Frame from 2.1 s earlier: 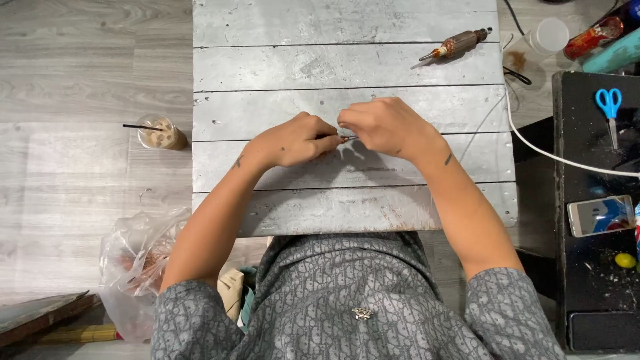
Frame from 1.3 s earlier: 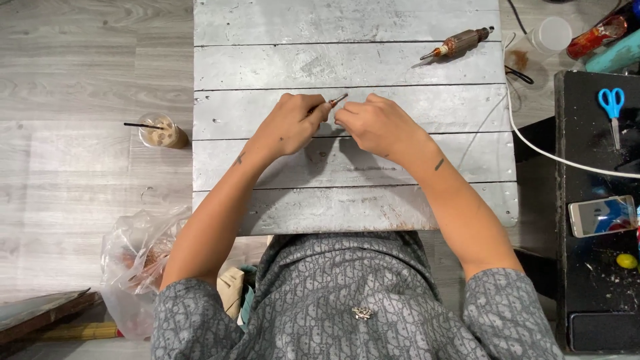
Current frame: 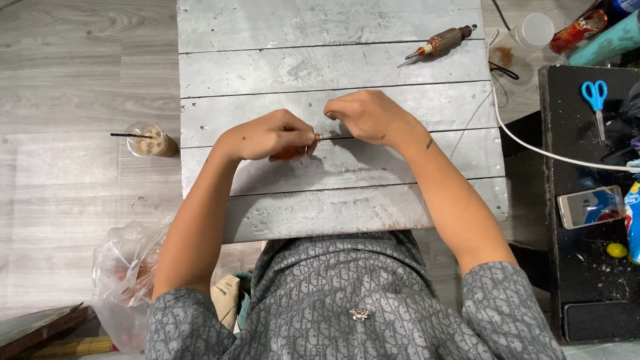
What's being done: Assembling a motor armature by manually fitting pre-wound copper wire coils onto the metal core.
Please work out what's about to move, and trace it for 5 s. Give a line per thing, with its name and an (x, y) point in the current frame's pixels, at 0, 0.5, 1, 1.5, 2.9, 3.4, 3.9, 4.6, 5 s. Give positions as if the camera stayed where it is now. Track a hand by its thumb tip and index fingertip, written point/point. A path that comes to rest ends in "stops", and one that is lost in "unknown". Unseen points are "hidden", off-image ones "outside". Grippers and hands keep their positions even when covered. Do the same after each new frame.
motor armature with copper windings: (293, 149) (283, 157) (292, 159) (298, 147) (293, 139) (295, 139) (289, 124) (291, 129) (291, 121)
left hand: (313, 138)/(304, 164) (308, 150)/(296, 171) (310, 152)/(301, 170) (306, 143)/(299, 160) (313, 134)/(306, 153) (310, 138)/(299, 158) (301, 118)/(301, 139) (306, 122)/(308, 144) (300, 112)/(300, 128)
right hand: (334, 108)/(324, 114) (327, 128)/(320, 134) (331, 120)/(316, 118) (336, 113)/(318, 111) (328, 112)/(337, 119) (330, 118)/(319, 113) (322, 125)/(327, 132) (324, 117)/(318, 120) (316, 132)/(319, 131)

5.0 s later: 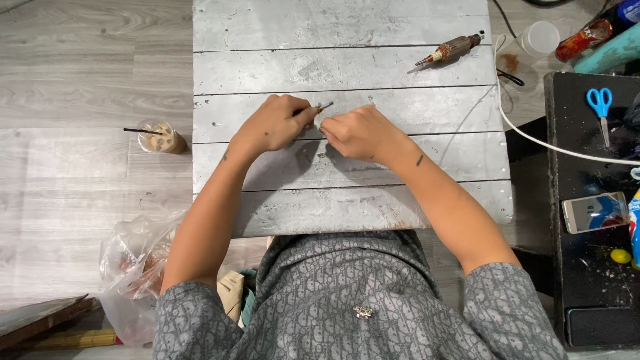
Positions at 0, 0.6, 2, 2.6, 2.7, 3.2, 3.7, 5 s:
motor armature with copper windings: (303, 119) (302, 112) (298, 122) (298, 123) (301, 128) (303, 126) (306, 149) (306, 125)
left hand: (312, 110)/(311, 127) (315, 106)/(314, 127) (311, 107)/(304, 135) (312, 108)/(312, 135) (317, 112)/(310, 141) (317, 111)/(314, 139) (320, 137)/(315, 157) (311, 116)/(307, 137)
right hand: (326, 131)/(329, 130) (332, 122)/(327, 120) (329, 119)/(330, 126) (331, 123)/(334, 130) (329, 120)/(333, 126) (331, 131)/(335, 135) (334, 122)/(345, 131) (325, 128)/(324, 131)

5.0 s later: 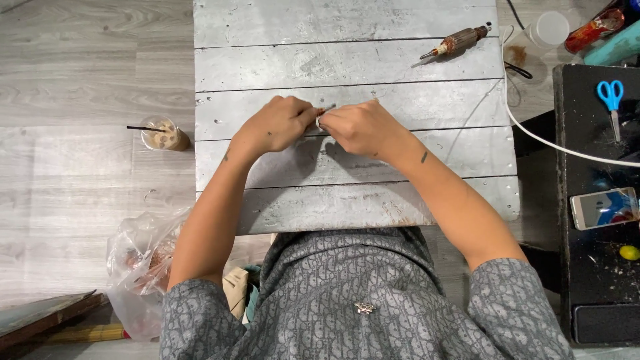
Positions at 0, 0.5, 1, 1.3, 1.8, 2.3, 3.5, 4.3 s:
motor armature with copper windings: (307, 120) (312, 126) (311, 144) (307, 107) (312, 117) (317, 149) (308, 152) (309, 129)
left hand: (312, 111)/(309, 133) (316, 122)/(311, 141) (323, 133)/(319, 155) (314, 98)/(316, 122) (317, 110)/(312, 131) (330, 141)/(320, 162) (322, 142)/(310, 164) (312, 121)/(309, 142)
right hand: (327, 123)/(325, 127) (335, 117)/(330, 118) (344, 107)/(336, 113) (335, 113)/(332, 119) (335, 115)/(330, 118) (346, 113)/(342, 120) (335, 122)/(329, 120) (330, 127)/(329, 131)

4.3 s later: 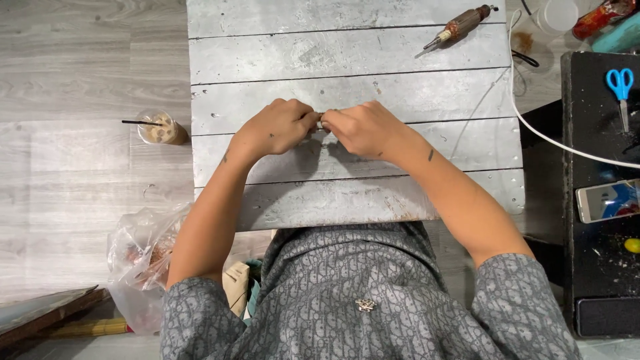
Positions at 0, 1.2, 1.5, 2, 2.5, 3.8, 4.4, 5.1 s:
motor armature with copper windings: (308, 123) (308, 123) (307, 122) (309, 112) (306, 143) (306, 91) (305, 88) (308, 93)
left hand: (311, 115)/(308, 136) (312, 116)/(308, 136) (316, 113)/(316, 139) (321, 97)/(315, 127) (312, 137)/(302, 158) (316, 83)/(316, 101) (318, 76)/(321, 95) (322, 81)/(320, 99)
right hand: (330, 121)/(329, 125) (326, 121)/(332, 138) (334, 107)/(340, 128) (330, 104)/(340, 125) (329, 122)/(336, 133) (333, 93)/(325, 94) (338, 87)/(331, 83) (339, 88)/(331, 84)

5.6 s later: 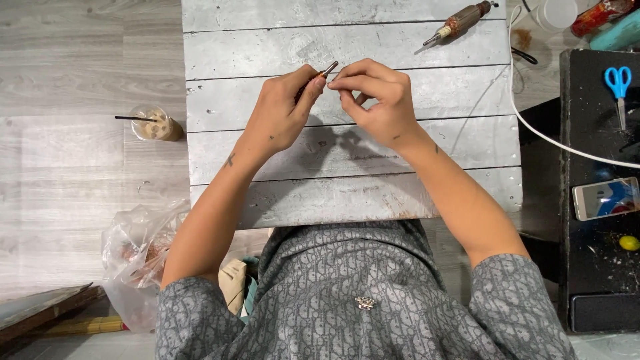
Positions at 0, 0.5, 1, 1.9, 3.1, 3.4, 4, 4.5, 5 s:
motor armature with copper windings: (305, 88) (310, 92) (309, 93) (313, 97) (312, 104) (311, 102) (308, 99) (307, 98) (305, 93)
small bundle of copper wire: (355, 103) (354, 105) (354, 107) (358, 91) (357, 89) (354, 80) stops
left hand: (321, 78)/(315, 98) (325, 85)/(318, 102) (325, 86)/(316, 101) (327, 87)/(327, 106) (332, 103)/(317, 109) (333, 104)/(315, 107) (328, 99)/(317, 107) (325, 98)/(312, 109) (323, 80)/(314, 107)
right hand: (341, 86)/(330, 86) (344, 76)/(336, 85) (339, 87)/(329, 96) (331, 99)/(331, 100) (337, 98)/(333, 101) (341, 93)/(335, 98) (340, 88)/(340, 89) (340, 90)/(334, 94) (331, 95)/(341, 93)

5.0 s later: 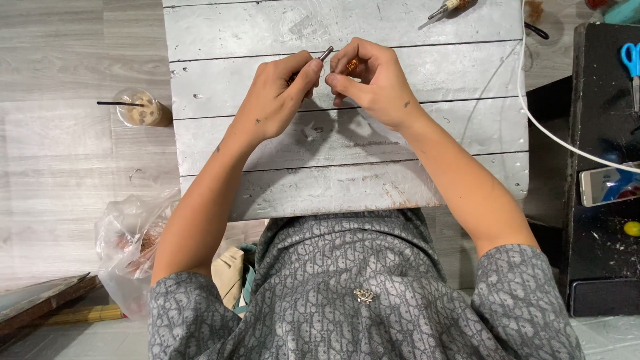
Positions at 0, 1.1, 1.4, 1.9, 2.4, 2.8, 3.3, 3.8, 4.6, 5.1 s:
motor armature with copper windings: (298, 77) (309, 81) (308, 81) (311, 88) (310, 88) (305, 80) (302, 78) (290, 70) (270, 61) (274, 59)
small bundle of copper wire: (352, 66) (329, 69) (322, 45) (346, 74) hidden hidden hidden hidden hidden hidden
left hand: (317, 62)/(308, 92) (327, 63)/(318, 95) (327, 62)/(317, 96) (335, 71)/(312, 100) (334, 71)/(314, 102) (325, 64)/(309, 95) (322, 60)/(314, 89) (311, 48)/(304, 81) (292, 35)/(284, 75) (287, 50)/(286, 73)
right hand: (326, 79)/(338, 76) (351, 61)/(346, 64) (345, 67)/(347, 53) (343, 73)/(347, 70) (348, 89)/(331, 77) (343, 60)/(346, 55) (336, 88)/(333, 83) (336, 94)/(334, 94) (347, 81)/(379, 107) (331, 91)/(375, 116)

